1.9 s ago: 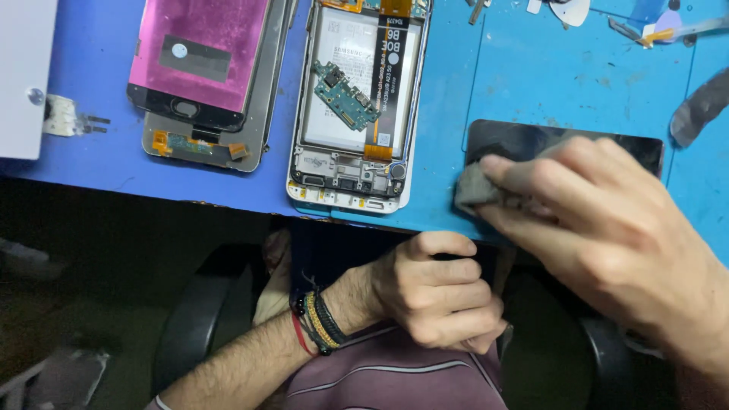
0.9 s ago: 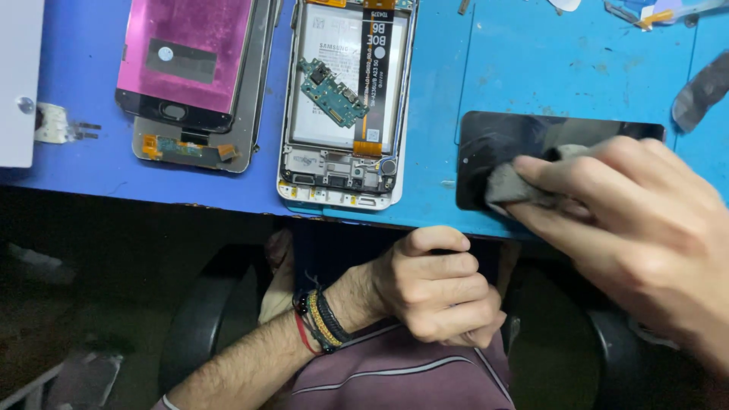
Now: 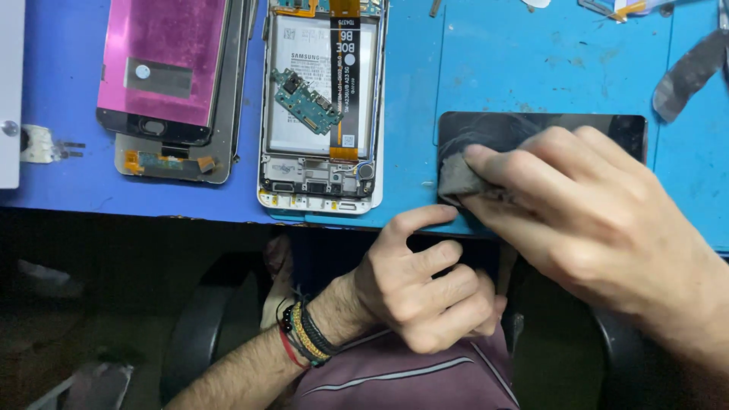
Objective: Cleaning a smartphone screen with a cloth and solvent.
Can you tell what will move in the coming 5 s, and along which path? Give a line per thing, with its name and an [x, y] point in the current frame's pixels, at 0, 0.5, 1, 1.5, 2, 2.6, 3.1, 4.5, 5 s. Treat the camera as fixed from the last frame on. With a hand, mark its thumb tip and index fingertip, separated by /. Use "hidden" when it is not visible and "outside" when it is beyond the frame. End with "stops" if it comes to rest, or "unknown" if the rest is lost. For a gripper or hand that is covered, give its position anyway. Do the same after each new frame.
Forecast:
grey cleaning cloth: [467, 179] [456, 161] [474, 153] [541, 173] [554, 185] [525, 163] [562, 162] [577, 178] [572, 178]
right hand: [505, 222]/[480, 190] [497, 202]/[471, 173] [507, 203]/[476, 170] [552, 240]/[522, 201] [552, 244]/[521, 204] [544, 228]/[516, 188] [564, 232]/[530, 186] [570, 226]/[541, 195] [568, 237]/[538, 201]

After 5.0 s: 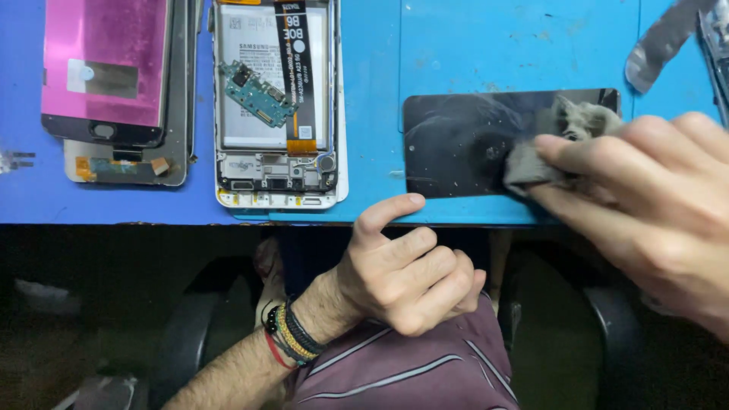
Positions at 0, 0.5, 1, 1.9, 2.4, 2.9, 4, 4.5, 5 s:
grey cleaning cloth: [552, 154] [534, 162] [517, 160] [558, 149] [547, 152] [530, 171] [532, 169] [516, 163] [524, 162]
right hand: [553, 215]/[520, 180] [540, 214]/[508, 182] [536, 216]/[495, 175] [567, 201]/[522, 172] [554, 210]/[514, 176] [547, 216]/[514, 186] [549, 204]/[520, 182] [544, 204]/[513, 176] [557, 205]/[522, 176]

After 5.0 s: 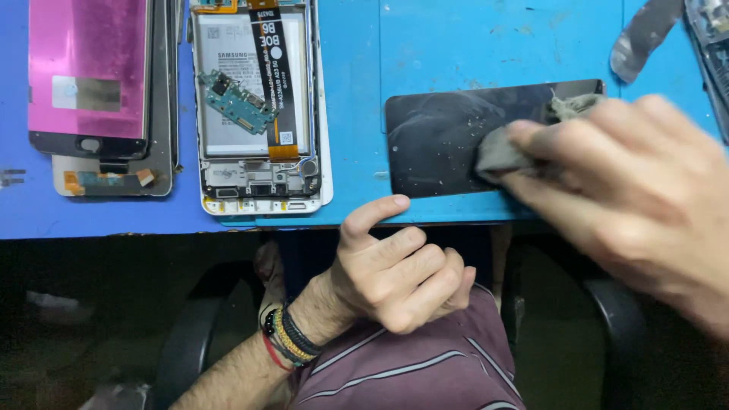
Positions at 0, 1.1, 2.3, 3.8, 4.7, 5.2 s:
grey cleaning cloth: [513, 151] [525, 182] [550, 177] [648, 271] outside [135, 276]
left hand: [467, 251]/[455, 258] [465, 252]/[452, 259] [462, 255]/[448, 265] [461, 291]/[453, 293] outside/[267, 325] [19, 331]/[116, 195]
right hand: [547, 194]/[510, 165] [541, 235]/[507, 202] [553, 236]/[516, 207] [655, 306]/[646, 278] unknown

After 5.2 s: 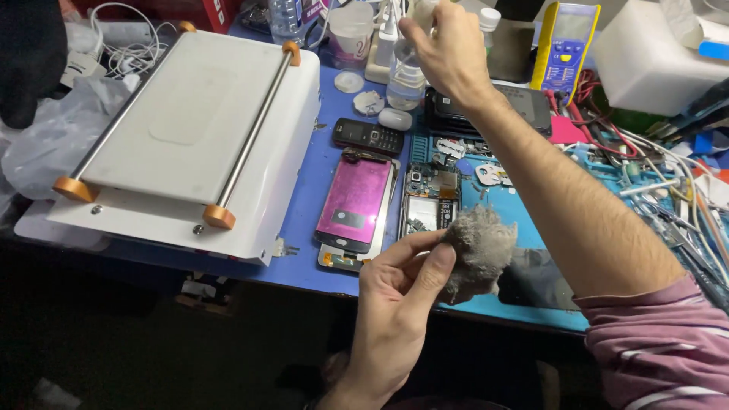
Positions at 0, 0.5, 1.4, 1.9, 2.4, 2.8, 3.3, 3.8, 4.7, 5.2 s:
grey cleaning cloth: [478, 253] [481, 255] [509, 283] [480, 280] [484, 278] [541, 319] [625, 359] [634, 361] [580, 318] [568, 311]
clear plastic solvent bottle: [408, 71] [632, 322] [610, 240] [509, 172] [395, 96] hidden hidden hidden hidden hidden
left hand: [452, 259]/[462, 237] [458, 265]/[466, 246] [480, 282]/[502, 266] [460, 254]/[475, 266] [464, 267]/[477, 273] [534, 310]/[532, 295] [570, 338]/[596, 353] [610, 390]/[595, 389] [549, 320]/[563, 309] [551, 321]/[562, 311]
right hand: [403, 24]/[411, 28] [643, 311]/[650, 305] [629, 192]/[575, 184] unknown

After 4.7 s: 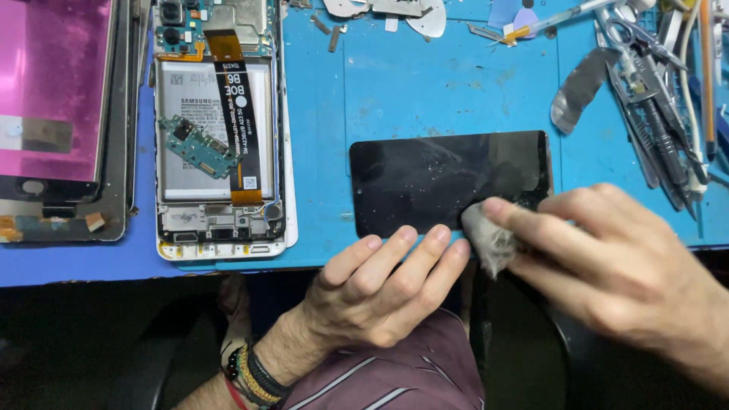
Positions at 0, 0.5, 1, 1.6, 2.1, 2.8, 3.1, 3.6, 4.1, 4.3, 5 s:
grey cleaning cloth: [490, 239] [474, 235] [486, 237] [521, 204] [525, 221] [504, 228] [523, 225] [510, 226] [487, 240] [485, 234] [519, 230]
left hand: [443, 258]/[463, 243] [445, 261]/[461, 246] [445, 264]/[461, 259] [443, 262]/[457, 261] stops
right hand: [523, 267]/[513, 245] [511, 262]/[488, 240] [521, 272]/[498, 245] [550, 244]/[520, 209] [562, 268]/[529, 233] [542, 278]/[509, 238] [564, 277]/[534, 240] [551, 270]/[528, 239] [522, 274]/[505, 250] [517, 262]/[501, 245] [571, 284]/[529, 240]

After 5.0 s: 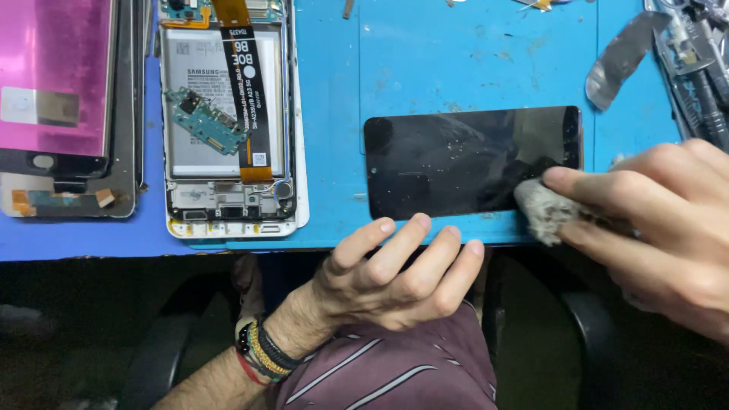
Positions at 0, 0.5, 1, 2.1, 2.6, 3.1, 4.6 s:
grey cleaning cloth: [547, 210] [552, 206] [567, 181] [528, 193] [530, 191] [530, 202] [571, 218]
right hand: [601, 269]/[559, 221] [585, 249]/[563, 219] [604, 217]/[559, 180] [555, 231]/[537, 207] [556, 227]/[537, 204] [562, 241]/[534, 209] [600, 261]/[583, 232]

